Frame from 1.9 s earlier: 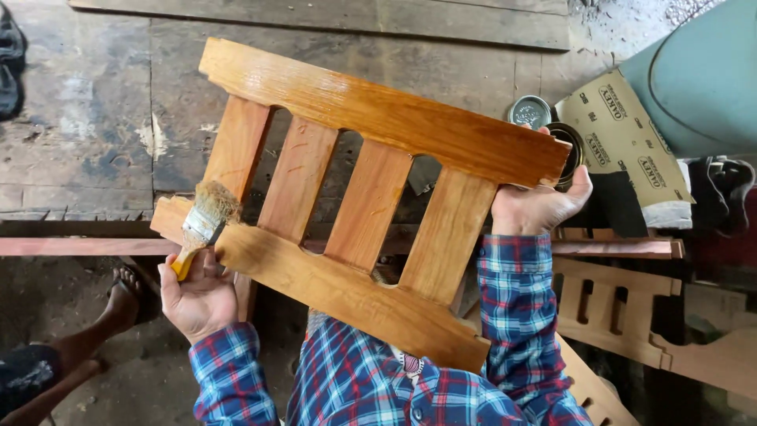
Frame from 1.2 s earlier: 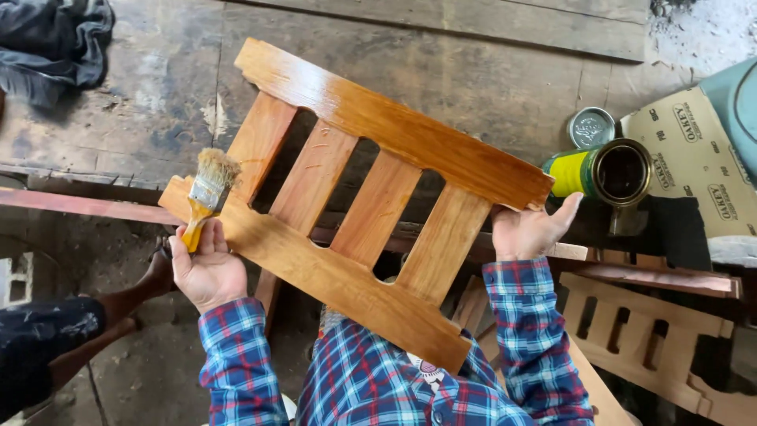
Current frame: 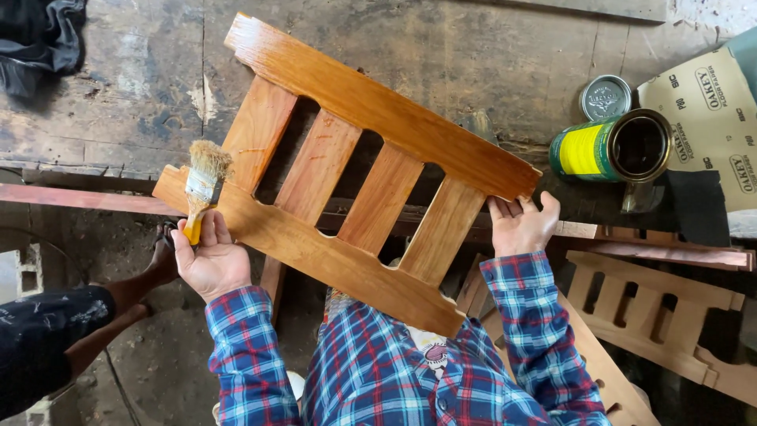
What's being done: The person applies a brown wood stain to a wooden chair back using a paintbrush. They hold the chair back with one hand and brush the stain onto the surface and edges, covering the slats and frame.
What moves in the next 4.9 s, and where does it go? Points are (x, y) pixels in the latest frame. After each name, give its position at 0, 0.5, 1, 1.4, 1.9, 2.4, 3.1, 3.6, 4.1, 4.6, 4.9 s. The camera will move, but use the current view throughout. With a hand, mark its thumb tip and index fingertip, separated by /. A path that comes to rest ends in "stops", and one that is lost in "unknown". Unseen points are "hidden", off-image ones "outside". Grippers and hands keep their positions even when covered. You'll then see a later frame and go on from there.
slatted wooden chair back: (352, 180) (349, 181) (347, 184) (350, 185) (329, 211) (431, 104) (436, 137) (432, 145) (429, 153) (430, 143) (428, 130)
yellow-handled paintbrush: (200, 192) (214, 197) (210, 197) (207, 196) (83, 129) (153, 74) (323, 264) (334, 247) (386, 253) (320, 242) (372, 189)
left hand: (173, 233)/(184, 224) (182, 234)/(193, 226) (181, 239)/(191, 231) (177, 240)/(187, 231) (21, 211)/(39, 194) (66, 144)/(103, 117) (299, 282)/(303, 268) (305, 267)/(312, 254) (390, 272)/(383, 269) (299, 258)/(302, 249) (324, 197)/(332, 196)
right hand: (548, 184)/(523, 186) (467, 257)/(468, 252) (410, 306)/(436, 258) (416, 325)/(443, 281) (463, 352)/(487, 285) (618, 236)/(554, 258) (594, 249)/(542, 256) (583, 246)/(547, 276) (573, 270)/(536, 294) (584, 258)/(547, 293) (582, 258)/(539, 271)

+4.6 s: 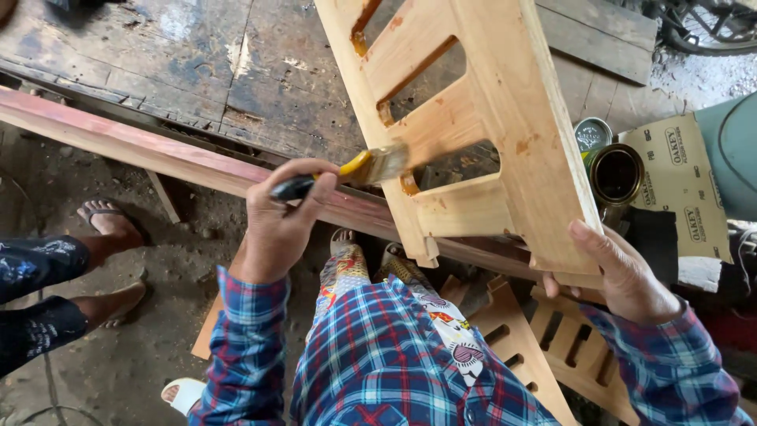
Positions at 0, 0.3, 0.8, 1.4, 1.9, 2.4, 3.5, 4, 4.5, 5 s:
slatted wooden chair back: (459, 112) (458, 103) (451, 109) (450, 105) (452, 107) (453, 109) (451, 89) (452, 86) (445, 90) (445, 92)
yellow-handled paintbrush: (352, 169) (401, 140) (362, 148) (345, 156) (378, 160) (425, 155) (364, 71) outside (354, 52) (328, 68)
left hand: (331, 179)/(334, 173) (358, 138)/(363, 141) (344, 155)/(345, 155) (321, 161)/(324, 163) (350, 165)/(351, 163) (393, 163)/(395, 162) (327, 65)/(333, 70) outside (329, 44)/(332, 46) (302, 59)/(302, 63)
right hand: (575, 224)/(535, 262) (573, 225)/(530, 245) (570, 233)/(521, 263) (567, 237)/(520, 248) (566, 237)/(524, 241) (566, 237)/(521, 242) (570, 237)/(524, 248) (567, 239)/(518, 262) (557, 242)/(511, 262) (554, 244)/(508, 266)

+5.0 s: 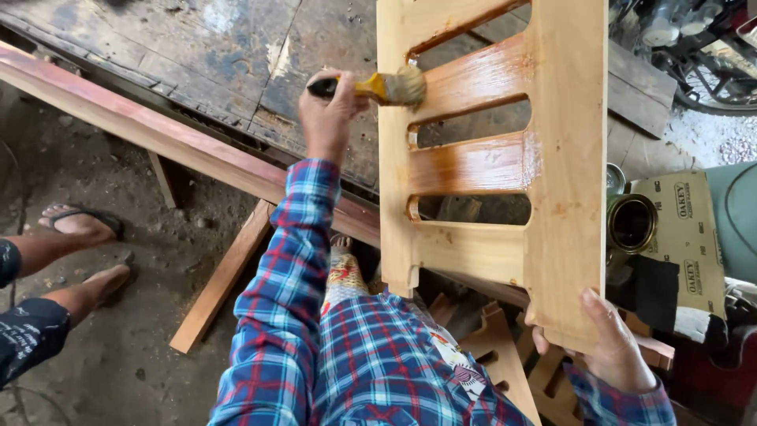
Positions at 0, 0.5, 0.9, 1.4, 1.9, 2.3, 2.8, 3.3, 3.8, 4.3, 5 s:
slatted wooden chair back: (490, 128) (482, 128) (481, 127) (486, 130) (492, 124) (489, 119) (491, 120) (488, 126) (492, 118) (494, 120) (494, 113)
yellow-handled paintbrush: (374, 88) (428, 87) (398, 99) (368, 99) (428, 8) (387, 21) (374, 31) outside outside outside (366, 25)
left hand: (350, 76)/(349, 79) (404, 79)/(405, 80) (377, 89)/(376, 92) (347, 85)/(346, 91) outside/(397, 1) (365, 10)/(361, 16) (351, 18)/(350, 26) outside outside outside (346, 12)/(344, 20)
right hand: (585, 291)/(532, 304) (579, 291)/(527, 297) (576, 291)/(523, 295) (576, 292)/(522, 292) (563, 290)/(526, 305) (568, 292)/(537, 290) (567, 286)/(525, 302) (568, 287)/(539, 295) (578, 276)/(538, 288) (581, 273)/(540, 282) (589, 266)/(545, 277)

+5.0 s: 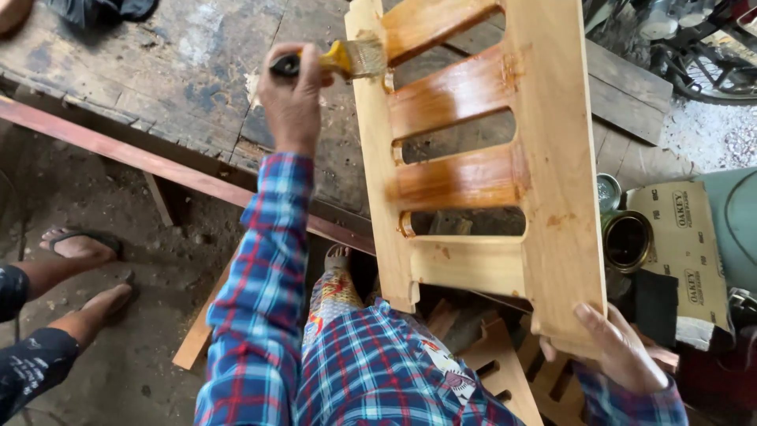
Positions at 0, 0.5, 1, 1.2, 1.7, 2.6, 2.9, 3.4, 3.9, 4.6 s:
slatted wooden chair back: (475, 140) (472, 143) (478, 157) (479, 149) (480, 155) (481, 165) (483, 162) (483, 168) (479, 164) (486, 168)
yellow-handled paintbrush: (337, 59) (454, 271) (430, 290) (499, 300) (451, 294) (453, 305) (399, 303) (406, 309) (477, 310) (382, 256)
left hand: (314, 48)/(315, 55) (418, 266)/(417, 265) (419, 298)/(415, 296) (472, 305)/(473, 303) (432, 301)/(432, 300) (428, 314)/(427, 311) (382, 314)/(383, 313) (389, 320)/(388, 317) (453, 322)/(451, 318) (365, 266)/(366, 265)
right hand: (575, 302)/(533, 309) (609, 303)/(540, 297) (644, 296)/(549, 285) (638, 277)/(553, 296) (636, 286)/(549, 288) (624, 299)/(540, 296) (626, 299)/(540, 292) (624, 300)/(544, 292) stops

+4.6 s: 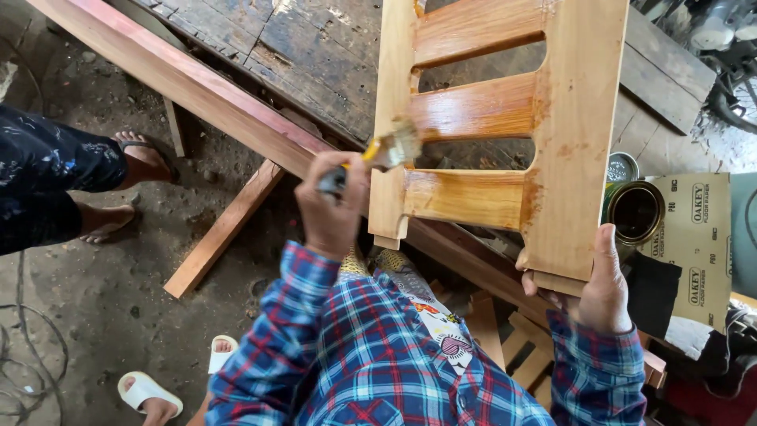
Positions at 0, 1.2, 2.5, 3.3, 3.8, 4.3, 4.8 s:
slatted wooden chair back: (497, 77) (506, 87) (506, 79) (511, 66) (509, 55) (511, 52) (513, 59)
yellow-handled paintbrush: (374, 154) (460, 164) (389, 204) (396, 130) (398, 134) (387, 88) (394, 135)
left hand: (355, 160)/(356, 162) (452, 159)/(450, 153) (376, 222)/(389, 205) (383, 149)/(386, 130) (383, 157)/(402, 146) (373, 116)/(379, 109) (387, 168)/(395, 158)
right hand: (612, 227)/(530, 230) (630, 201)/(546, 227) (626, 180)/(575, 179) (636, 169)/(578, 178) (630, 158)/(576, 168) (631, 148)/(577, 161) (635, 155)/(578, 172)

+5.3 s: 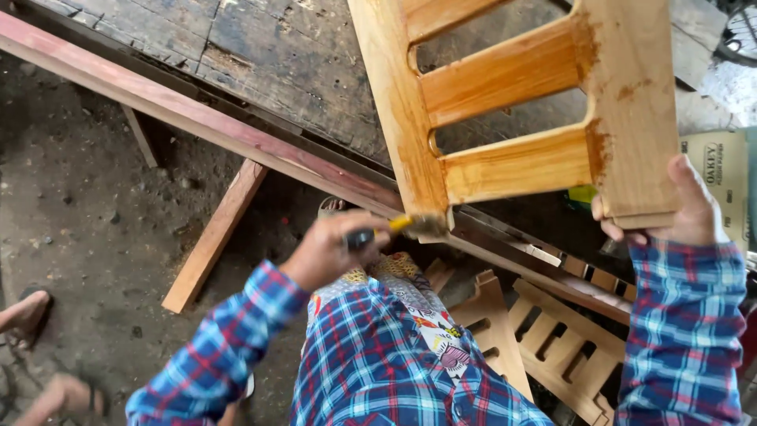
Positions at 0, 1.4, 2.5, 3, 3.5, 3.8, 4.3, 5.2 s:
slatted wooden chair back: (515, 53) (501, 30) (513, 22) (507, 34) (509, 26) (506, 42) (508, 43) (517, 48)
yellow-handled paintbrush: (400, 225) (402, 215) outside (371, 48) outside (351, 24) outside outside
left hand: (387, 243)/(390, 231) (393, 245)/(407, 230) (338, 1)/outside (353, 63)/(361, 51) outside (329, 72)/(350, 50) outside outside
right hand: (673, 159)/(603, 155) (671, 156)/(603, 157) (678, 137)/(605, 157) (663, 145)/(591, 168) (671, 129)/(594, 156) (667, 148)/(590, 172) (679, 150)/(601, 180) (678, 139)/(603, 177)

